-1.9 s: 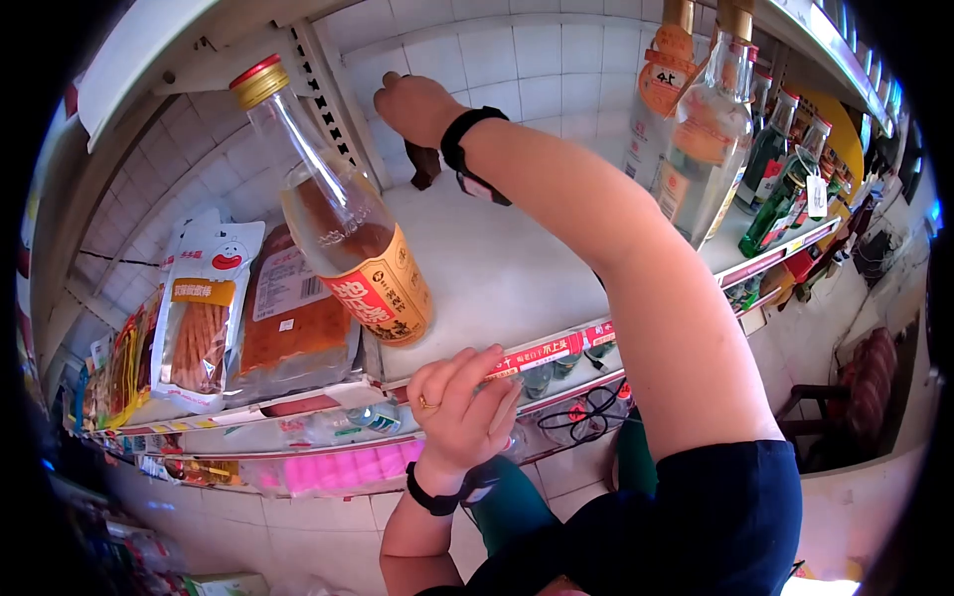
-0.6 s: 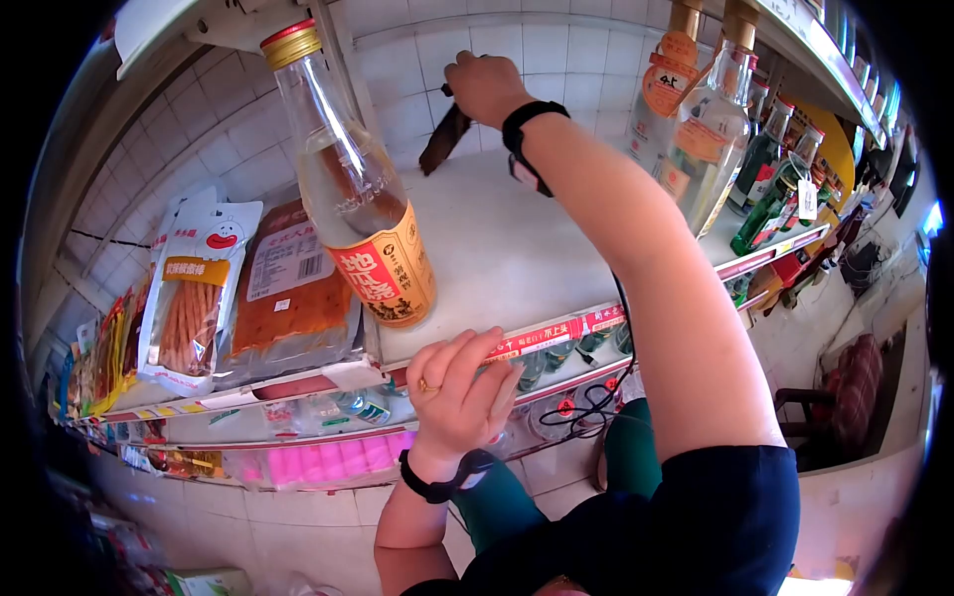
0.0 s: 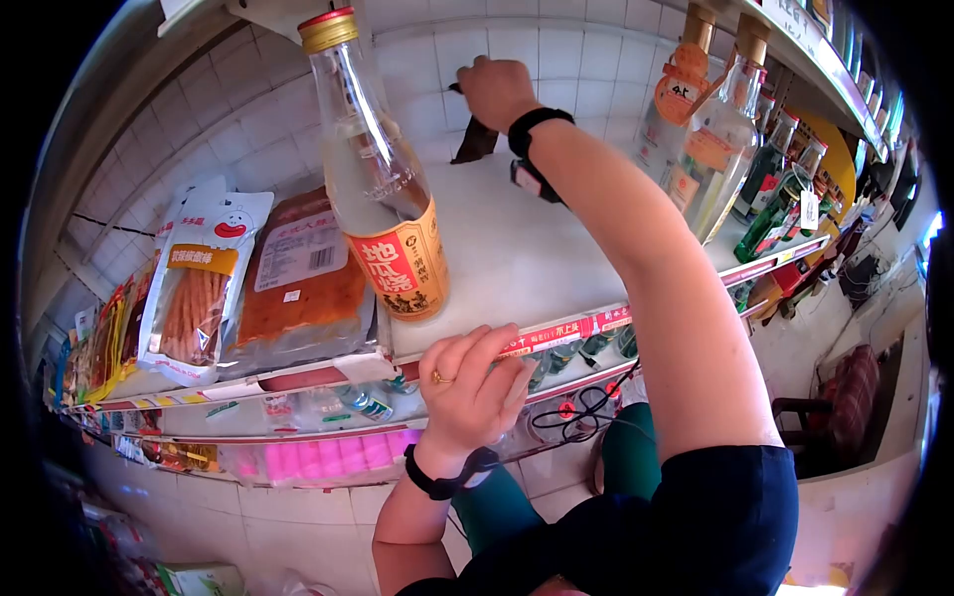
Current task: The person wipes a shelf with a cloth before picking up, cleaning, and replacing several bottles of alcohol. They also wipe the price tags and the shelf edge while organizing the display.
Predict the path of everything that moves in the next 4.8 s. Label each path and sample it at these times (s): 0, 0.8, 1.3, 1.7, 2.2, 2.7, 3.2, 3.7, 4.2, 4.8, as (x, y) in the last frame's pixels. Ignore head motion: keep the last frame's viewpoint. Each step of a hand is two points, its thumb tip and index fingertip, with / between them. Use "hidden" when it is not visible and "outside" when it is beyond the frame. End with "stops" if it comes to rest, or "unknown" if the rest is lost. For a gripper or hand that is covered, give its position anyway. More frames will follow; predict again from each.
dark brown cloth: (475, 137) (513, 136) (511, 140) (512, 144) (509, 150) (479, 155) (536, 145) (536, 132) (548, 135) (484, 81)
right hand: (464, 94)/(463, 88) (526, 90)/(528, 80) (513, 96)/(516, 84) (520, 122)/(524, 123) (493, 127)/(496, 124) (471, 134)/(474, 131) (561, 114)/(560, 115) (561, 74)/(566, 69) (540, 82)/(545, 79) (502, 26)/(506, 19)

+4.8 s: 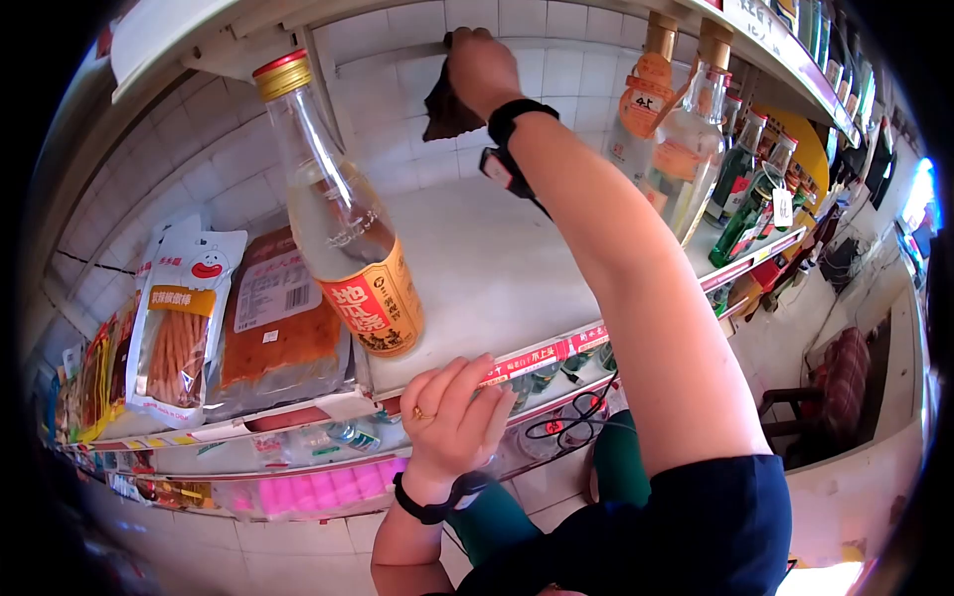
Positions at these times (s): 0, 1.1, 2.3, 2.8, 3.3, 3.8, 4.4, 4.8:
dark brown cloth: (447, 104) (403, 111) (376, 125) (424, 104) (449, 111) (477, 111) (491, 46) (478, 73)
right hand: (462, 46)/(466, 39) (390, 61)/(384, 52) (360, 67)/(351, 61) (434, 53)/(430, 41) (463, 54)/(459, 43) (481, 48)/(482, 40) (491, 1)/outside (504, 27)/(513, 26)

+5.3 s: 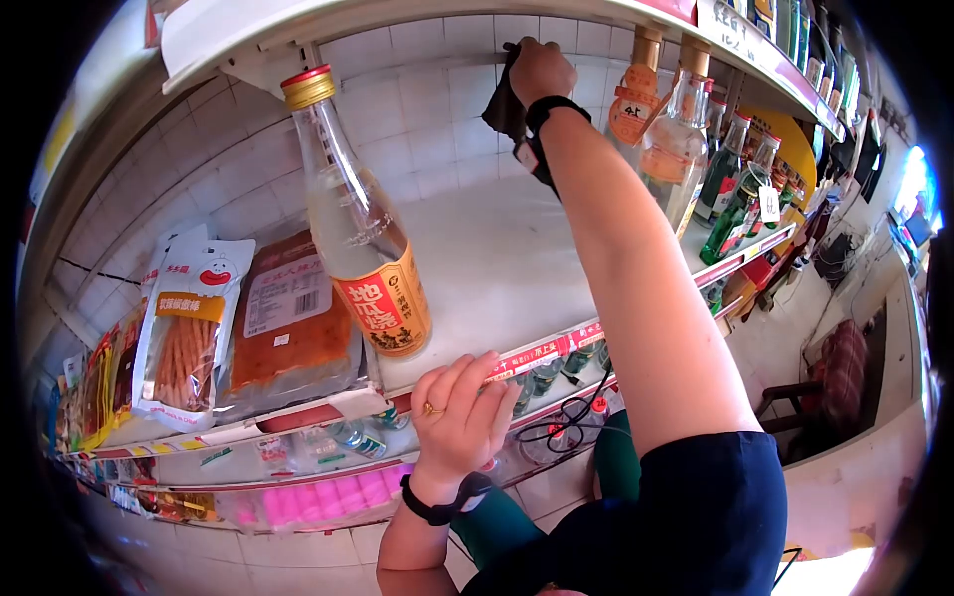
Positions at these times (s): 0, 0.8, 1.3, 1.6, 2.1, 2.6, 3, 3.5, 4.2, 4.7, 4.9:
dark brown cloth: (505, 103) (419, 107) (455, 186) (431, 215) (402, 226) (427, 270) (424, 248) (437, 221) (455, 197) (506, 251) (500, 243)
right hand: (512, 58)/(517, 54) (403, 96)/(410, 85) (429, 172)/(428, 163) (441, 218)/(433, 222) (419, 227)/(410, 223) (459, 262)/(428, 275) (445, 240)/(429, 237) (467, 239)/(458, 233) (475, 211)/(470, 200) (518, 310)/(527, 280) (490, 284)/(502, 257)

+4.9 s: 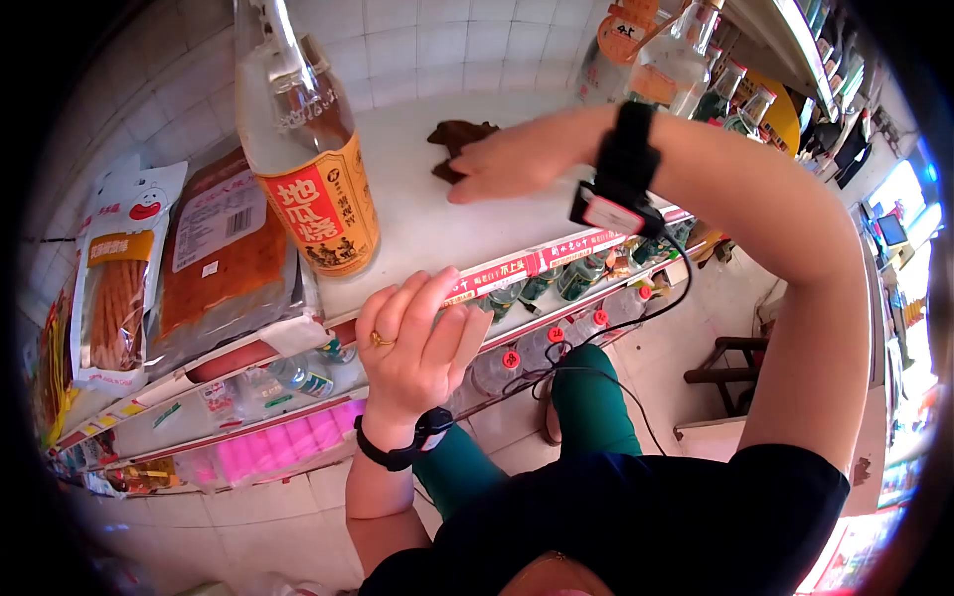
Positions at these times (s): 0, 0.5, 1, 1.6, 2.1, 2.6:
dark brown cloth: (461, 146) (456, 76) (497, 156) (403, 156) (406, 176) (454, 219)
right hand: (448, 190)/(461, 163) (424, 114)/(448, 102) (487, 217)/(492, 201) (397, 209)/(391, 204) (401, 228)/(378, 213) (504, 286)/(469, 250)

